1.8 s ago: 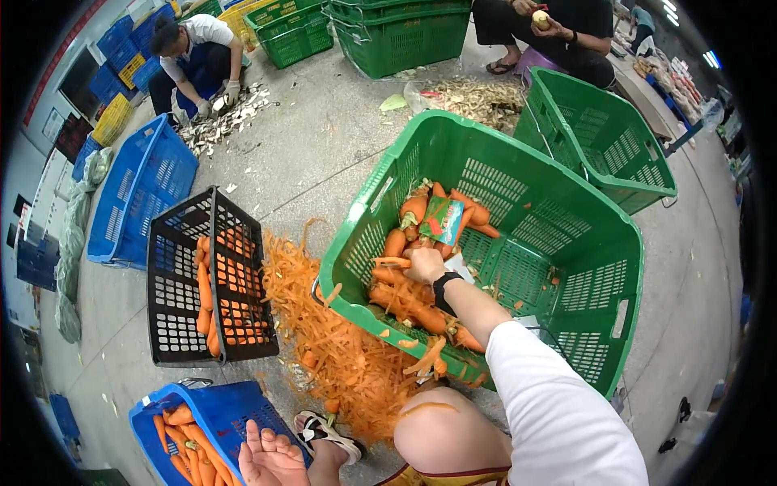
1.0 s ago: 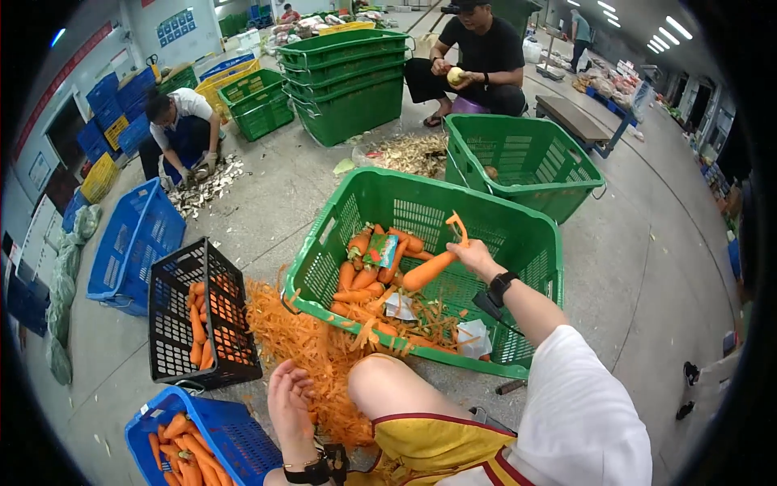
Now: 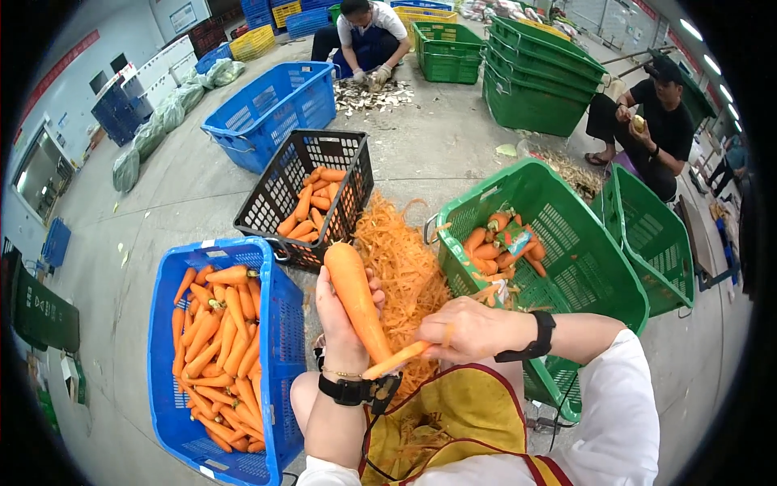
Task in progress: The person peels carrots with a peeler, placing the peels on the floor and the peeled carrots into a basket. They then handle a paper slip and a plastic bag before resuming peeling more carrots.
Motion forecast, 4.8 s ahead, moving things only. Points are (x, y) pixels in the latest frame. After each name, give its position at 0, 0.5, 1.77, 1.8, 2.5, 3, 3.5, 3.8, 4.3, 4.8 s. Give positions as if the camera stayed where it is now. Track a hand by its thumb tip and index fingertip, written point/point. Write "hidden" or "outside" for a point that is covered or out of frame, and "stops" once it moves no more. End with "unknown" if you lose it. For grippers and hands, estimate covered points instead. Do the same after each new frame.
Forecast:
orange peeler: (397, 360) (395, 245) (416, 226) (414, 227) (429, 265) (431, 274) (429, 257) (400, 365) (399, 309) (418, 248)
carrot: (357, 301) (379, 315) (389, 317) (384, 314) (383, 298) (384, 303) (376, 312) (377, 314) (385, 321) (378, 318)
left hand: (323, 266)/(362, 266) (356, 266)/(392, 270) (362, 266)/(400, 272) (358, 265)/(396, 272) (356, 259)/(392, 262) (356, 263)/(384, 263) (344, 267)/(373, 261) (352, 268)/(390, 272) stops
right hand: (425, 337)/(431, 324) (421, 268)/(434, 266) (441, 247)/(444, 247) (441, 249)/(445, 250) (457, 279)/(458, 276) (460, 282)/(462, 279) (461, 272)/(460, 266) (432, 336)/(438, 325) (427, 301)/(439, 295) (446, 264)/(450, 259)

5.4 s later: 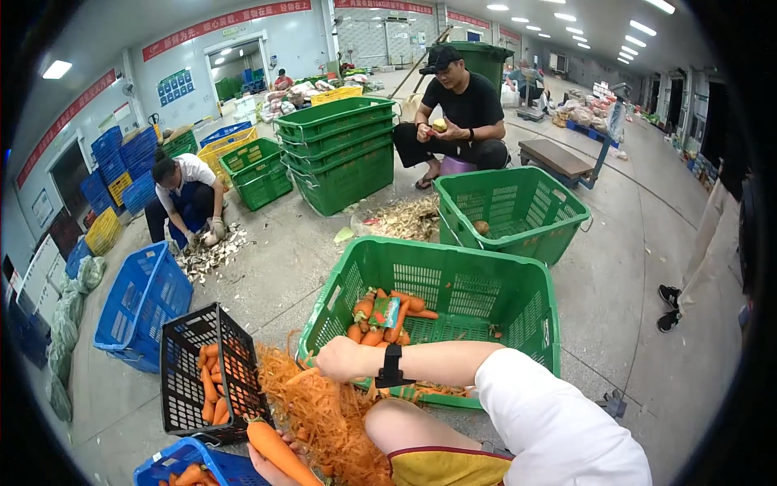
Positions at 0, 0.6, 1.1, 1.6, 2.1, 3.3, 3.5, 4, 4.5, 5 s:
orange peeler: (301, 377) (316, 393) (301, 428) (307, 472) (296, 462) (260, 407) (312, 482) (262, 395) (320, 318) (351, 345)
carrot: (283, 456) (287, 456) (291, 461) (294, 461) (301, 465) (298, 463) (289, 464) (299, 465) outside hidden
left hand: (240, 442)/(268, 428) (246, 440)/(269, 425) (244, 443)/(261, 429) (249, 435)/(275, 420) (253, 436)/(272, 422) (249, 432)/(272, 419) (245, 434)/(268, 421) (258, 432)/(278, 419) outside/(183, 479) (213, 463)/(223, 446)
right hand: (330, 374)/(337, 369) (337, 385)/(346, 379) (341, 426)/(338, 417) (313, 443)/(314, 434) (310, 439)/(311, 427) (297, 422)/(304, 412) (317, 451)/(322, 439) (298, 414)/(305, 406) (344, 326)/(346, 319) (364, 344)/(368, 342)

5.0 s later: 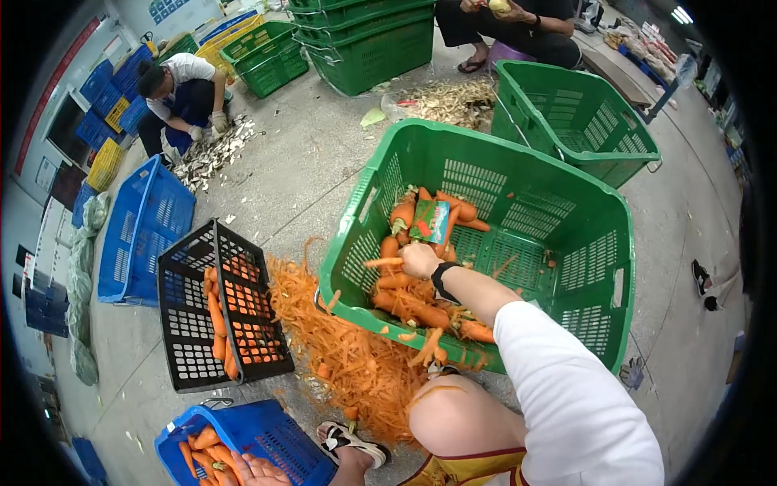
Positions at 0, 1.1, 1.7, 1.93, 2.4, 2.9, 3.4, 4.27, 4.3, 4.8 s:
orange peeler: (385, 262) (300, 352) (254, 397) outside (279, 437) (275, 421) outside (279, 416) (307, 444) (312, 466)
carrot: hidden (338, 440) (320, 457) (304, 452) (318, 464) (319, 467) (313, 465) (330, 473) (327, 472) (323, 471)
left hand: (226, 481)/(233, 454) (299, 449)/(312, 401) (264, 441)/(292, 425) (256, 439)/(280, 423) (267, 441)/(301, 435) (264, 443)/(295, 430) (262, 444)/(297, 430) (267, 442)/(299, 429) (265, 444)/(296, 430) (262, 447)/(293, 435)
right hand: (401, 262)/(406, 259) (335, 420)/(316, 379) (316, 417)/(313, 406) (348, 469)/(349, 457) (324, 439)/(330, 427) (326, 438)/(332, 425) (363, 460)/(359, 453) (360, 452)/(362, 443) (363, 457)/(365, 447) (335, 448)/(336, 439)

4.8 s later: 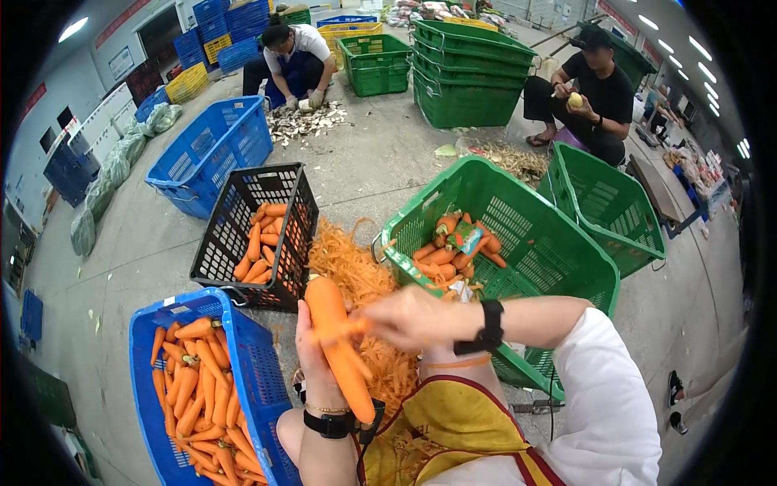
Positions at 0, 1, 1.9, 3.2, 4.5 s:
orange peeler: (340, 329) (354, 391) (361, 259) (457, 255) (462, 202)
left hand: (300, 305)/(337, 301) (300, 301)/(335, 295) (306, 309)/(339, 303) (362, 330)/(352, 316) (408, 307)/(389, 271)
right hand: (370, 315)/(374, 308) (370, 339)/(378, 328) (387, 284)/(396, 271) (467, 271)/(470, 272) (476, 253)/(469, 233)

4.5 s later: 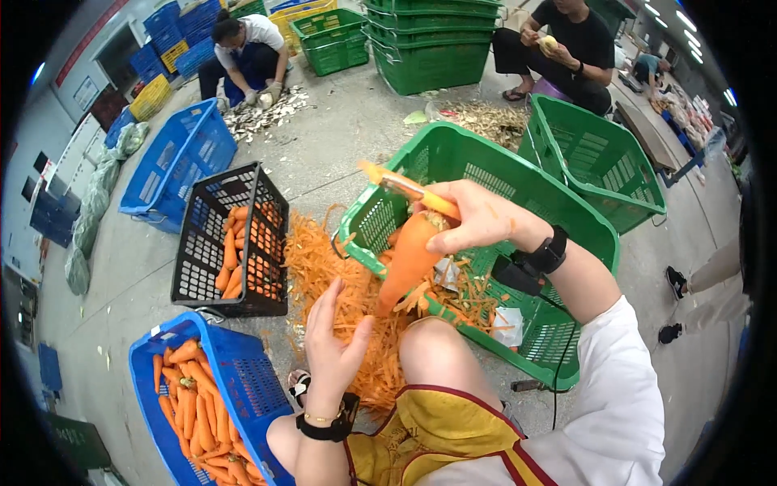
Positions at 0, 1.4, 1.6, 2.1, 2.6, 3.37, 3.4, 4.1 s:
orange peeler: (410, 190) (288, 306) (282, 293) (319, 406) (288, 284) (324, 406) (314, 383) (301, 333)
carrot: (410, 259) (303, 359) (306, 360) (298, 356) (306, 361) (297, 358) (299, 359) (305, 361)
left hand: (363, 321)/(336, 284) (263, 323)/(303, 314) (263, 323)/(304, 313) (260, 324)/(299, 314) stops
right hand: (433, 252)/(426, 225) (320, 334)/(332, 323) (330, 334)/(339, 325) (339, 363)/(346, 352) (340, 343)/(348, 335) (340, 358)/(348, 346) (338, 354)/(347, 342) (343, 356)/(353, 343)

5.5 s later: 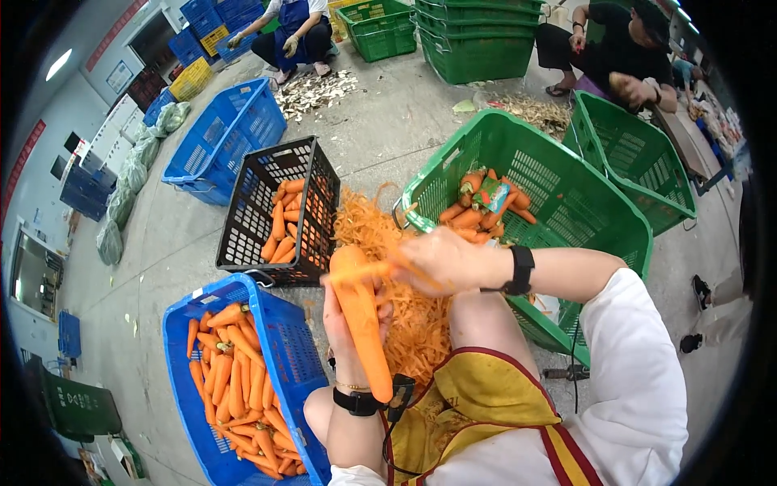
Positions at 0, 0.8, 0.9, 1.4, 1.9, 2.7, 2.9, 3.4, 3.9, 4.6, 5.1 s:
orange peeler: (361, 272) (361, 237) (371, 209) (370, 228) (445, 179) (485, 209) (484, 211) (485, 209) (488, 197) (346, 236) (320, 263)
carrot: (361, 320) (363, 324) (365, 322) (370, 321) (336, 327) hidden hidden hidden hidden hidden hidden
carrot: hidden hidden hidden hidden hidden hidden hidden hidden (464, 215) (372, 307) (347, 334)
left hand: (326, 279)/(360, 268) (333, 284)/(370, 270) (335, 285)/(369, 268) (374, 298)/(345, 265) (318, 303)/(314, 292) (275, 321)/(286, 315) (252, 326)/(263, 317) (249, 307)/(262, 292) (271, 297)/(282, 280) (345, 279)/(339, 259) (291, 292)/(325, 275)
right hand: (397, 293)/(406, 281) (392, 245)/(405, 239) (398, 234)/(408, 228) (397, 245)/(408, 239) (467, 195)/(476, 189) (473, 212)/(481, 220) (466, 215)/(477, 221) (467, 218)/(471, 224) (473, 210)/(484, 199) (380, 247)/(377, 225) (366, 290)/(375, 280)

